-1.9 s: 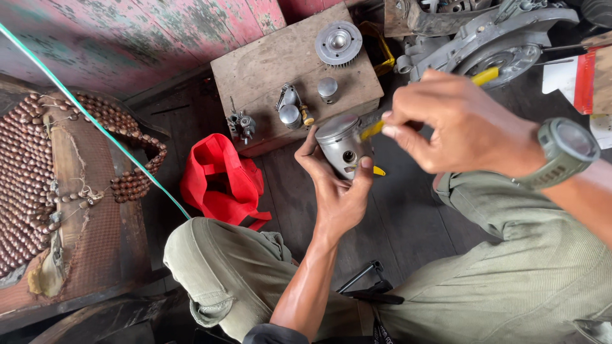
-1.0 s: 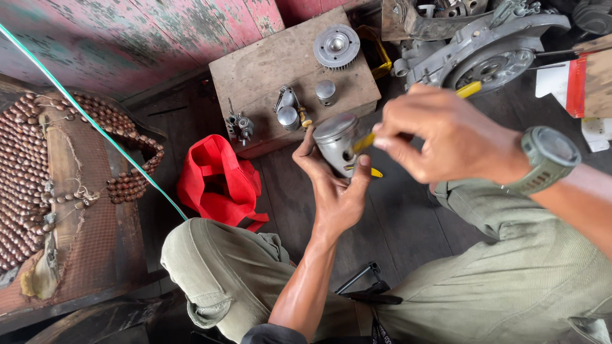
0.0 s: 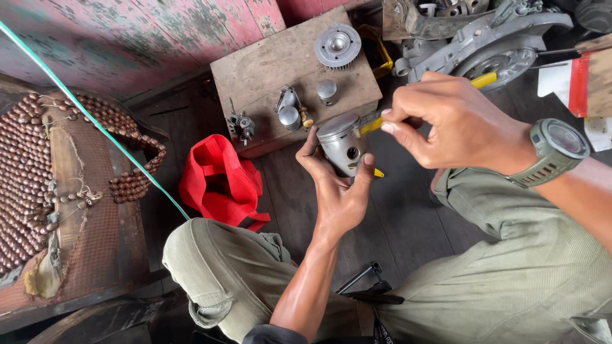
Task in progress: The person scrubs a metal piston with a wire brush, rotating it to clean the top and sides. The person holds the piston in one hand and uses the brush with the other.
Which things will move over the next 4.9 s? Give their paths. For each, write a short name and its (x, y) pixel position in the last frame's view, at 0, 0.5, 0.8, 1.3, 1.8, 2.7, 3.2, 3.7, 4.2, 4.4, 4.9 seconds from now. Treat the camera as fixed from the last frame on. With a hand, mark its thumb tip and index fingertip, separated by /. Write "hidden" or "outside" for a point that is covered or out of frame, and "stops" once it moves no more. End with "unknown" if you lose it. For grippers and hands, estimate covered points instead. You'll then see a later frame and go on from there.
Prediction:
large silver metal piston: (343, 144) (344, 145) (342, 144) (343, 143) (344, 142) (346, 140) (330, 136) stops
yellow-handled wire brush: (423, 105) (418, 111) (422, 106) (413, 118) (410, 123) (428, 110) (422, 105) (401, 129) (412, 115) (415, 108) (418, 103)
left hand: (368, 158)/(321, 134) (370, 158)/(322, 134) (368, 158)/(320, 133) (367, 160)/(320, 132) (376, 162)/(319, 130) (370, 161)/(321, 115) (299, 137)/(310, 111) (315, 139)/(305, 121) (311, 141)/(300, 123) (312, 142)/(302, 111) (315, 140)/(311, 117)
right hand: (386, 126)/(398, 125) (381, 135)/(401, 143) (383, 131)/(399, 132) (375, 143)/(394, 146) (372, 145)/(385, 147) (381, 126)/(398, 135) (390, 127)/(397, 124) (367, 155)/(380, 157) (373, 142)/(389, 147) (377, 131)/(396, 137) (383, 129)/(391, 126)

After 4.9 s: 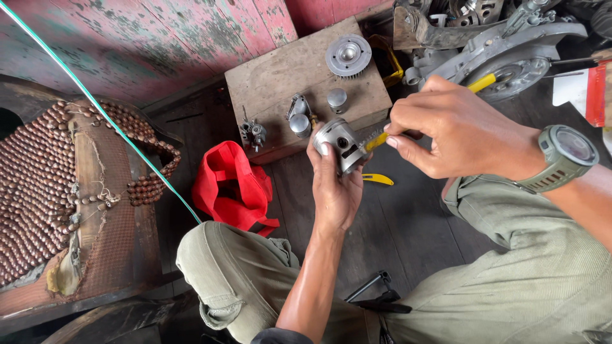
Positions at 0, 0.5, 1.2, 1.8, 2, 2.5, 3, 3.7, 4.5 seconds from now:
large silver metal piston: (340, 146) (343, 148) (342, 147) (346, 150) (349, 152) (351, 154) stops
yellow-handled wire brush: (427, 114) (432, 104) (421, 114) (413, 115) (415, 123) (419, 116) (424, 109) (416, 123) (413, 127)
left hand: (325, 148)/(322, 126) (338, 149)/(327, 129) (314, 147)/(322, 122) (323, 153)/(326, 127) (324, 155)/(327, 126) (321, 156)/(332, 127) (323, 158)/(331, 130) (318, 156)/(334, 130) (321, 153)/(348, 131)
right hand: (392, 138)/(400, 136) (397, 127)/(403, 119) (395, 133)/(400, 128) (390, 143)/(398, 140) (382, 159)/(392, 166) (385, 141)/(401, 150) (392, 135)/(409, 140) (379, 148)/(401, 158) (379, 151)/(397, 164)

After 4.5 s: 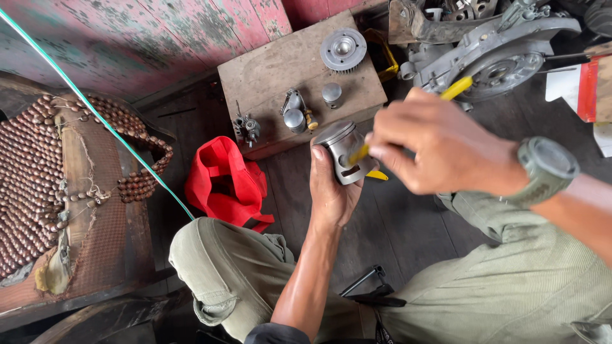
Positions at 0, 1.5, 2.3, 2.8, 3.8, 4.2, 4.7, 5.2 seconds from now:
yellow-handled wire brush: (408, 122) (420, 111) (420, 114) (420, 109) (402, 131) (427, 90) (421, 100) (408, 122)
left hand: (316, 149)/(343, 127) (312, 154)/(335, 121) (320, 152)/(339, 125) (317, 152)/(335, 124) (331, 154)/(347, 124) (315, 150)/(358, 120) (311, 144)/(356, 125) (318, 149)/(351, 126)
right hand: (375, 147)/(392, 160) (385, 127)/(402, 130) (381, 133)/(397, 135) (383, 127)/(400, 128) (367, 153)/(380, 155) (411, 98)/(420, 89) (393, 124)/(399, 117) (368, 144)/(389, 148)

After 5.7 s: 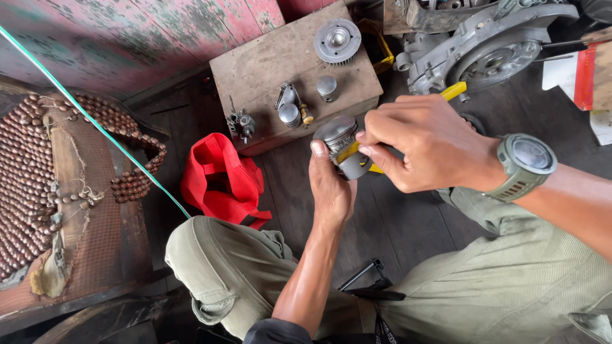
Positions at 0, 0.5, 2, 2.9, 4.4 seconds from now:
large silver metal piston: (342, 148) (350, 143) (358, 152) (347, 157) (337, 156)
yellow-handled wire brush: (399, 123) (388, 102) (387, 109) (393, 108) (401, 95)
left hand: (313, 145)/(350, 127) (377, 154)/(326, 120) (367, 162)/(335, 114) (321, 145)/(357, 120) (306, 141)/(354, 128)
right hand: (366, 141)/(380, 143) (365, 150)/(357, 81) (374, 151)/(349, 77) (383, 131)/(355, 74) (383, 110)/(379, 84)

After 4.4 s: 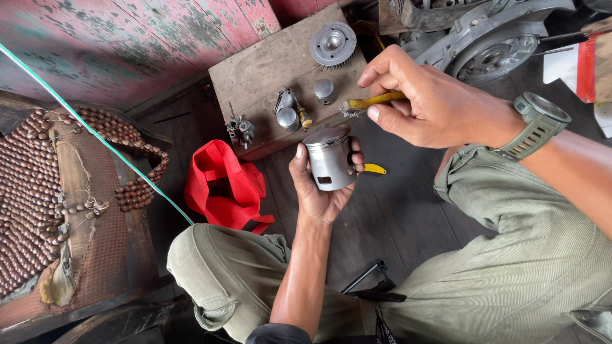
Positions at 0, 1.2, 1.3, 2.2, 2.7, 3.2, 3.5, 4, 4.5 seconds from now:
large silver metal piston: (331, 160) (327, 164) (326, 163) (342, 157) stops
yellow-handled wire brush: (390, 97) (385, 112) (381, 115) (385, 104) (387, 106) (386, 108) stops
left hand: (299, 146)/(347, 131) (298, 159)/(336, 132) (298, 158)/(336, 128) (307, 144)/(355, 127) (299, 141)/(357, 128) stops
right hand: (373, 112)/(368, 87) (363, 129)/(373, 122) (364, 133)/(372, 125) (370, 123)/(372, 117) (372, 125)/(369, 120) (368, 127)/(370, 120) stops

